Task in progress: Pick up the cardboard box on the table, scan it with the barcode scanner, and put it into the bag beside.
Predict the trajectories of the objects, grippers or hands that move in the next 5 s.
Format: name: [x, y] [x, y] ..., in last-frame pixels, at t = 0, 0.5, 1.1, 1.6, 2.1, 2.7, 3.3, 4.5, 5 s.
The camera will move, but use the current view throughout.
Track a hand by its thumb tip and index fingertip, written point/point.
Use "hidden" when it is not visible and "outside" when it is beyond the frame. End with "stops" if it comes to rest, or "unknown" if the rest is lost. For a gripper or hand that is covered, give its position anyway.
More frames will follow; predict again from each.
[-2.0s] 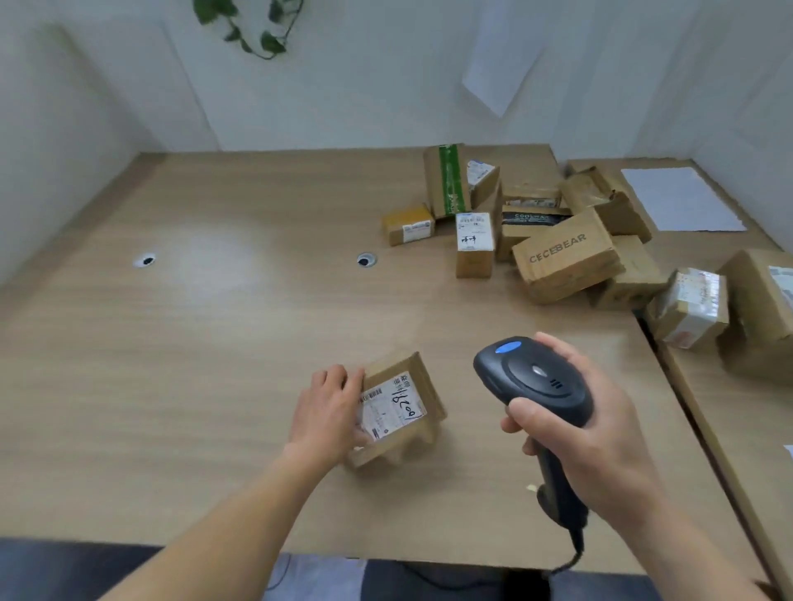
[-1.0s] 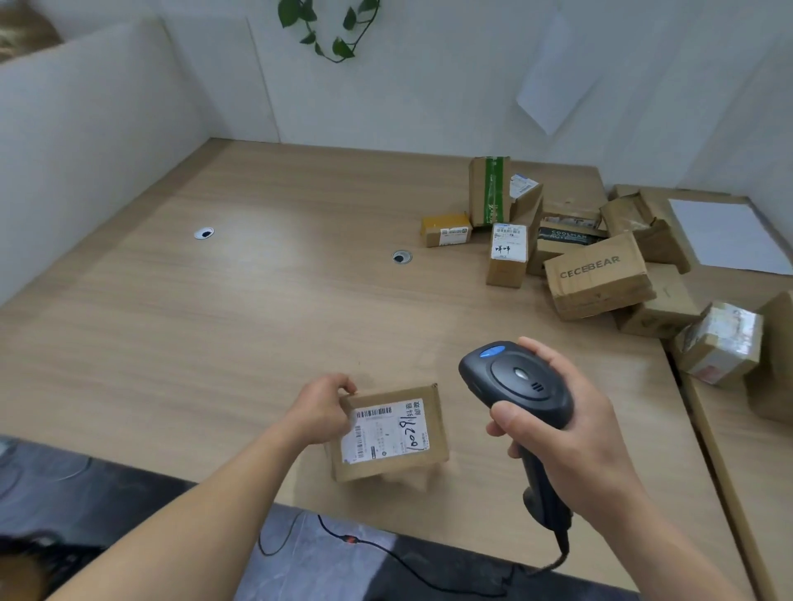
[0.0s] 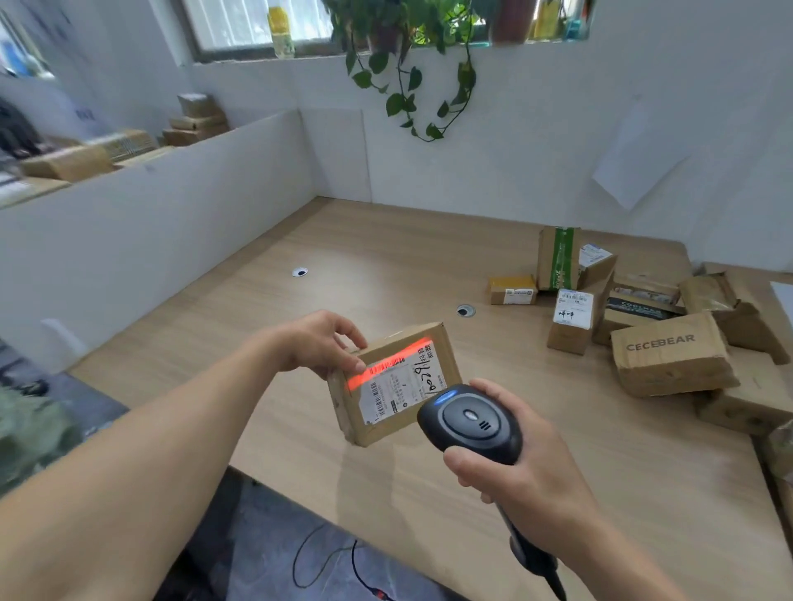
black handheld barcode scanner: [477, 436] [433, 435] [276, 416] outside outside outside outside [171, 466] [638, 564]
flat cardboard box marked 100291: [396, 383] [334, 390] [77, 310] outside outside outside outside outside hidden
left hand: [366, 379]/[364, 352] [325, 368]/[318, 340] [190, 368]/[174, 323] outside outside outside outside [156, 380]/[149, 337] [463, 369]/[449, 317]
right hand: [452, 469]/[460, 390] [404, 477]/[413, 383] [237, 450]/[271, 368] outside outside outside outside [126, 498]/[180, 403] [572, 574]/[643, 463]

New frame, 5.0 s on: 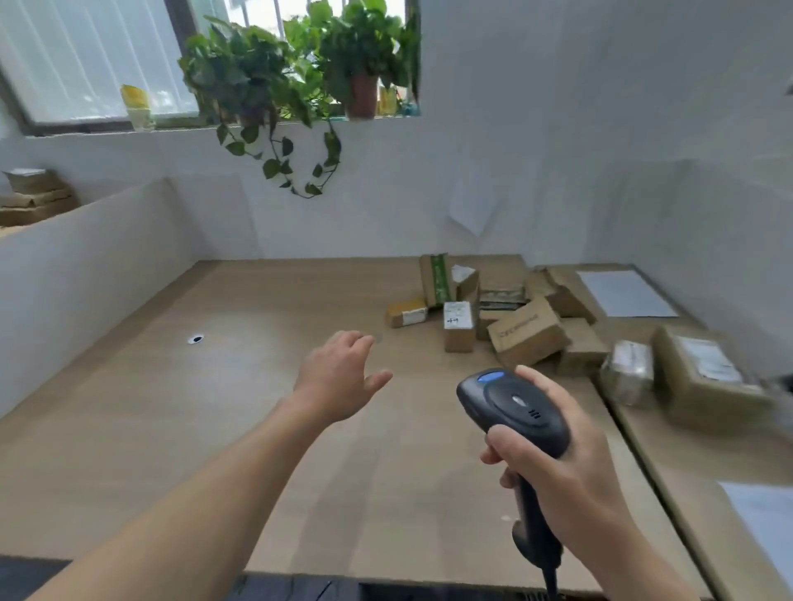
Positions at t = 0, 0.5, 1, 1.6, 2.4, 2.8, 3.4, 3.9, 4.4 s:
black handheld barcode scanner: [519, 425] [606, 364] [600, 337] [588, 334] [528, 328] [582, 360] [557, 378] [367, 379] [156, 421]
CECEBEAR cardboard box: [528, 332] [528, 332] [542, 330] [545, 332] [467, 413] [466, 430] [430, 393] [301, 367] [137, 348]
left hand: [391, 365]/[371, 330] [509, 342]/[498, 310] [554, 336]/[550, 294] [538, 331]/[534, 293] [443, 410]/[432, 366] [448, 425]/[445, 393] [417, 400]/[414, 369] [258, 367]/[275, 332] [66, 409]/[55, 344]
right hand: [486, 443]/[511, 371] [566, 363]/[608, 334] [565, 333]/[611, 328] [564, 329]/[601, 321] [512, 329]/[531, 308] [564, 360]/[575, 336] [542, 391]/[540, 352] [346, 404]/[349, 351] [107, 455]/[159, 382]

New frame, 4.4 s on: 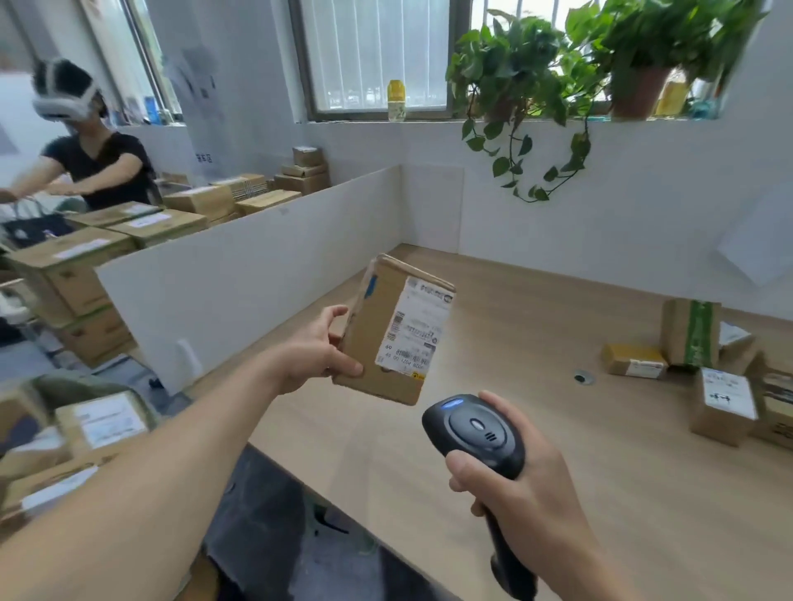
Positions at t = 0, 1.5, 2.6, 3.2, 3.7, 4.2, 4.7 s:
black handheld barcode scanner: [480, 446] [278, 381] [2, 415] [32, 418] outside outside outside
CECEBEAR cardboard box: [395, 330] [169, 331] outside outside outside outside outside
left hand: [359, 378]/[349, 312] [161, 395]/[123, 336] outside outside outside outside outside
right hand: [447, 472]/[469, 395] [246, 406]/[263, 345] outside [8, 449]/[17, 394] outside outside outside

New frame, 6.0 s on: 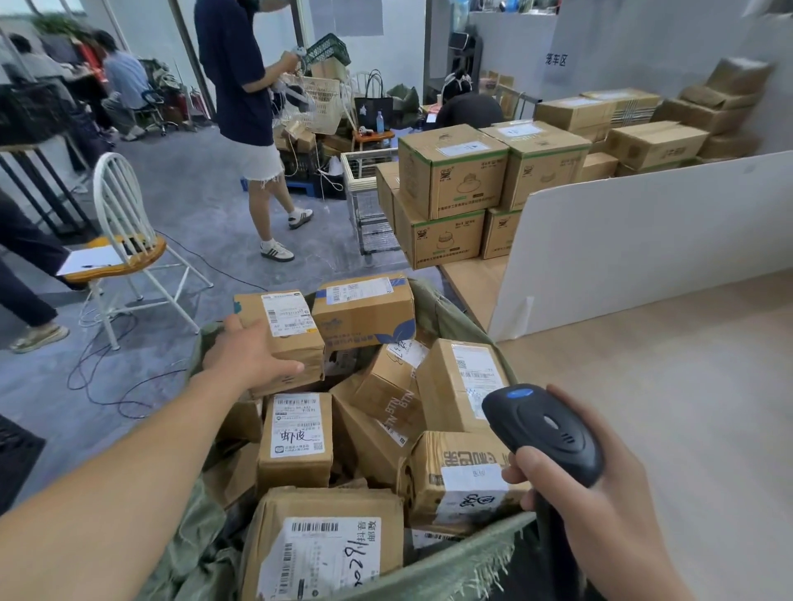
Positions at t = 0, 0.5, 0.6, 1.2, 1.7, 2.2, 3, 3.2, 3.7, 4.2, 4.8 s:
black handheld barcode scanner: [548, 446] outside outside hidden hidden hidden hidden hidden hidden hidden hidden
left hand: [308, 366]/[269, 325] [423, 351]/[387, 303] [509, 379]/[466, 317] unknown
right hand: [501, 469]/[534, 398] outside/[770, 521] outside unknown

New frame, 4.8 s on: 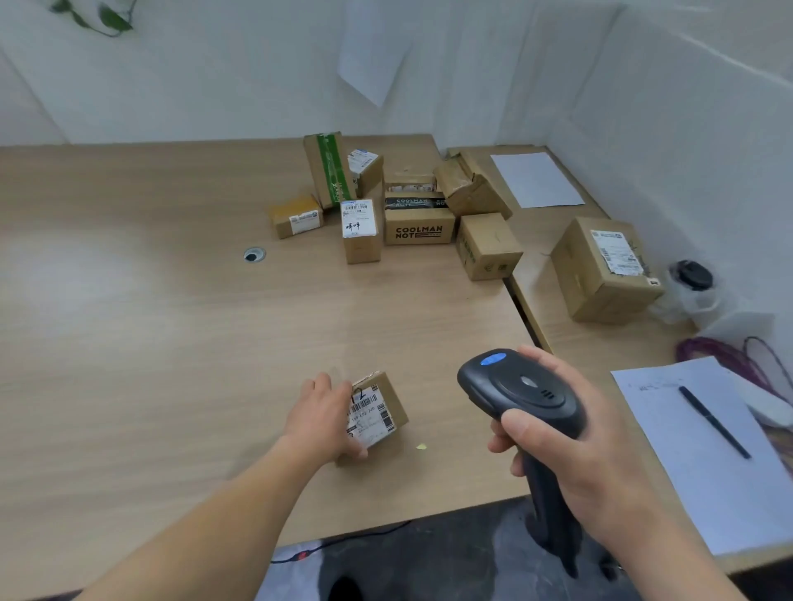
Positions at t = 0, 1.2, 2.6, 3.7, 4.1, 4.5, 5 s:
black handheld barcode scanner: [528, 406] [564, 576] outside hidden hidden hidden hidden
small taped cardboard box marked 1512: [370, 415] [355, 446] outside outside hidden hidden hidden
left hand: [367, 452]/[347, 391] [321, 476]/[328, 412] outside unknown
right hand: [497, 429]/[509, 351] outside/[525, 478] outside unknown

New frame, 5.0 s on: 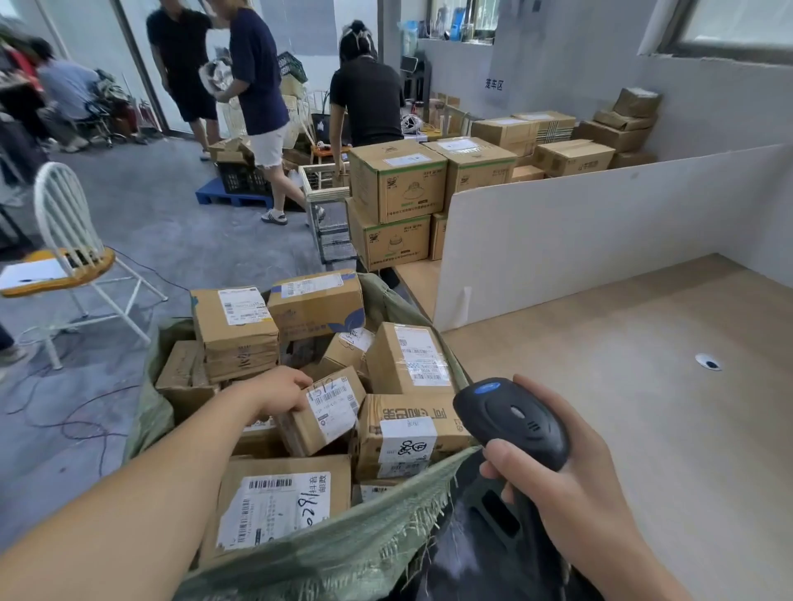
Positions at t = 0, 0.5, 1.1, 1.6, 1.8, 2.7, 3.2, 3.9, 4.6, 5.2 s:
black handheld barcode scanner: [515, 434] [566, 464] hidden hidden hidden hidden hidden hidden hidden hidden
left hand: [297, 405]/[317, 395] [327, 348]/[328, 364] outside unknown
right hand: [489, 466]/[505, 380] [530, 489]/[554, 410] unknown

